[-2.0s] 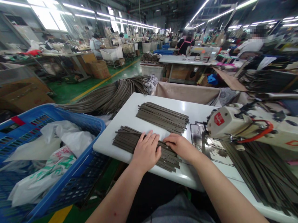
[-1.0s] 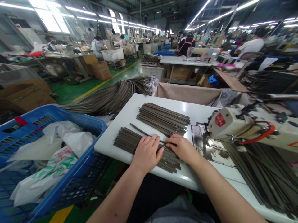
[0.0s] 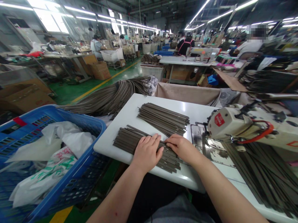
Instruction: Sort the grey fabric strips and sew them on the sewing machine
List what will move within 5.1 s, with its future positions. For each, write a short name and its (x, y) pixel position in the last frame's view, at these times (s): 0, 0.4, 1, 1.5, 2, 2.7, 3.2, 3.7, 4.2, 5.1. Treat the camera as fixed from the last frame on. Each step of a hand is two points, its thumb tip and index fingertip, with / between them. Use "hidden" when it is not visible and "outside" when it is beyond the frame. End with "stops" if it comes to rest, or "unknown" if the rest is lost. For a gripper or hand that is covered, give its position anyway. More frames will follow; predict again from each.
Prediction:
grey fabric strip: hidden (156, 127) (149, 135) hidden hidden hidden hidden hidden hidden hidden
grey fabric strip: hidden hidden hidden (156, 128) (151, 134) hidden hidden hidden hidden hidden
right hand: (168, 142)/(164, 144) (173, 135)/(170, 135) (172, 135)/(170, 131) (171, 138)/(168, 135) (172, 134)/(169, 130) (171, 142)/(161, 141) (170, 134)/(169, 129) (172, 134)/(168, 132) (172, 132)/(170, 126) (171, 136)/(168, 133)

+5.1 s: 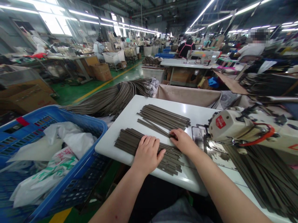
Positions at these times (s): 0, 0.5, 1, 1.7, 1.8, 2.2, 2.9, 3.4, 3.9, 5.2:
small bunch of grey fabric strips: (156, 129) (156, 130) (157, 130) (153, 135) hidden hidden hidden hidden hidden hidden
grey fabric strip: hidden hidden hidden hidden hidden (158, 123) (153, 132) hidden hidden hidden
left hand: (164, 149)/(160, 142) (164, 149)/(160, 142) (164, 149)/(160, 142) (163, 149)/(162, 138) (163, 148)/(162, 139) (163, 140)/(161, 140) (163, 136)/(163, 134) (163, 136)/(161, 138) (163, 136)/(165, 128) (165, 136)/(163, 138)
right hand: (172, 137)/(169, 134) (172, 139)/(168, 130) (172, 139)/(168, 133) (170, 136)/(164, 133) (172, 131)/(169, 126) (173, 131)/(170, 127) (169, 138)/(165, 138) (174, 135)/(170, 132) (173, 136)/(169, 134) (175, 131)/(172, 129)

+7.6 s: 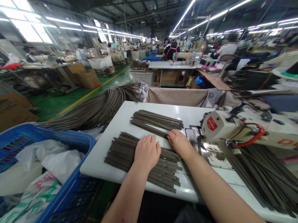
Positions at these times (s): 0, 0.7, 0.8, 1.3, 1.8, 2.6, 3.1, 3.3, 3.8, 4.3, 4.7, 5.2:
grey fabric strip: hidden hidden hidden hidden (154, 128) (153, 130) (152, 132) (150, 135) hidden hidden hidden hidden
grey fabric strip: hidden hidden hidden hidden hidden hidden hidden hidden (154, 129) (153, 132) (147, 135) hidden
left hand: (156, 142)/(155, 141) (157, 142)/(156, 146) (157, 142)/(156, 144) (157, 142)/(155, 145) (157, 142)/(157, 143) (158, 142)/(156, 144) (157, 142)/(157, 133) (158, 142)/(158, 134) (158, 142)/(157, 144) (158, 142)/(158, 132) (158, 142)/(157, 144) (158, 142)/(156, 144)
right hand: (169, 136)/(166, 135) (167, 139)/(165, 137) (167, 139)/(165, 138) (167, 141)/(164, 137) (168, 135)/(167, 129) (169, 137)/(165, 136) (167, 139)/(164, 138) (166, 141)/(164, 143) (168, 137)/(166, 132) (167, 138)/(163, 136) (168, 133)/(166, 127) (168, 136)/(164, 133)

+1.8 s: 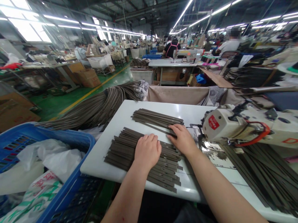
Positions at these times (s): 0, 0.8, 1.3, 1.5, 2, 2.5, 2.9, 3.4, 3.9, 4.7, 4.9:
grey fabric strip: (155, 127) (153, 129) (152, 131) (150, 134) hidden hidden hidden hidden hidden hidden hidden
grey fabric strip: hidden hidden hidden hidden (155, 128) (153, 131) (147, 134) hidden hidden hidden hidden
grey fabric strip: hidden hidden hidden hidden hidden hidden hidden (154, 128) (148, 135) hidden hidden
grey fabric strip: hidden hidden hidden hidden hidden hidden hidden hidden hidden (156, 127) (150, 134)
left hand: (158, 141)/(157, 142) (158, 141)/(156, 143) (158, 141)/(157, 132) (158, 141)/(158, 133) (158, 141)/(157, 143) (158, 141)/(158, 131) (159, 141)/(157, 143) (158, 141)/(157, 143) (158, 141)/(159, 138) (158, 141)/(157, 137) (159, 141)/(159, 135)
right hand: (169, 134)/(167, 128) (170, 136)/(165, 135) (168, 138)/(164, 137) (166, 140)/(164, 142) (168, 136)/(166, 131) (168, 137)/(164, 135) (168, 132)/(166, 126) (168, 135)/(165, 132) (165, 137)/(162, 139) (171, 130)/(167, 130) (167, 138)/(164, 141)

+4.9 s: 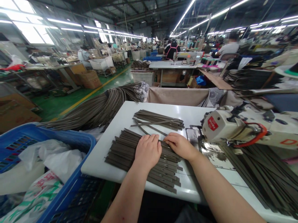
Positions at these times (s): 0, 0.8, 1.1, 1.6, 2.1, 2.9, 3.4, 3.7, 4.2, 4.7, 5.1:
small bunch of grey fabric strips: hidden hidden hidden hidden hidden (156, 124) (154, 125) (155, 127) (151, 131) hidden hidden
left hand: (159, 142)/(159, 136) (158, 141)/(157, 134) (159, 141)/(158, 141) (158, 142)/(157, 142) (159, 133)/(158, 134) (160, 135)/(157, 138) (157, 135)/(157, 137) (157, 135)/(157, 138) (159, 134)/(157, 137) (160, 135)/(157, 133) (159, 135)/(157, 137)
right hand: (167, 139)/(163, 142) (166, 131)/(163, 132) (167, 131)/(162, 131) (166, 132)/(164, 131) (168, 133)/(162, 131) (169, 131)/(166, 129) (168, 133)/(164, 131) (170, 130)/(166, 129) (166, 137)/(165, 139) (168, 140)/(165, 141) (170, 135)/(165, 133)

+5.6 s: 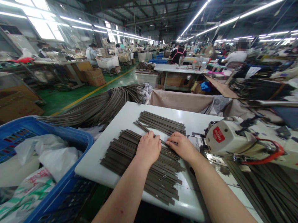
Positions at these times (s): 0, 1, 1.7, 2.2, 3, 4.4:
right hand: (168, 141)/(166, 141) (171, 137)/(169, 129) (172, 136)/(167, 135) (170, 137)/(168, 134) (173, 137)/(170, 135) (173, 133)/(170, 133)

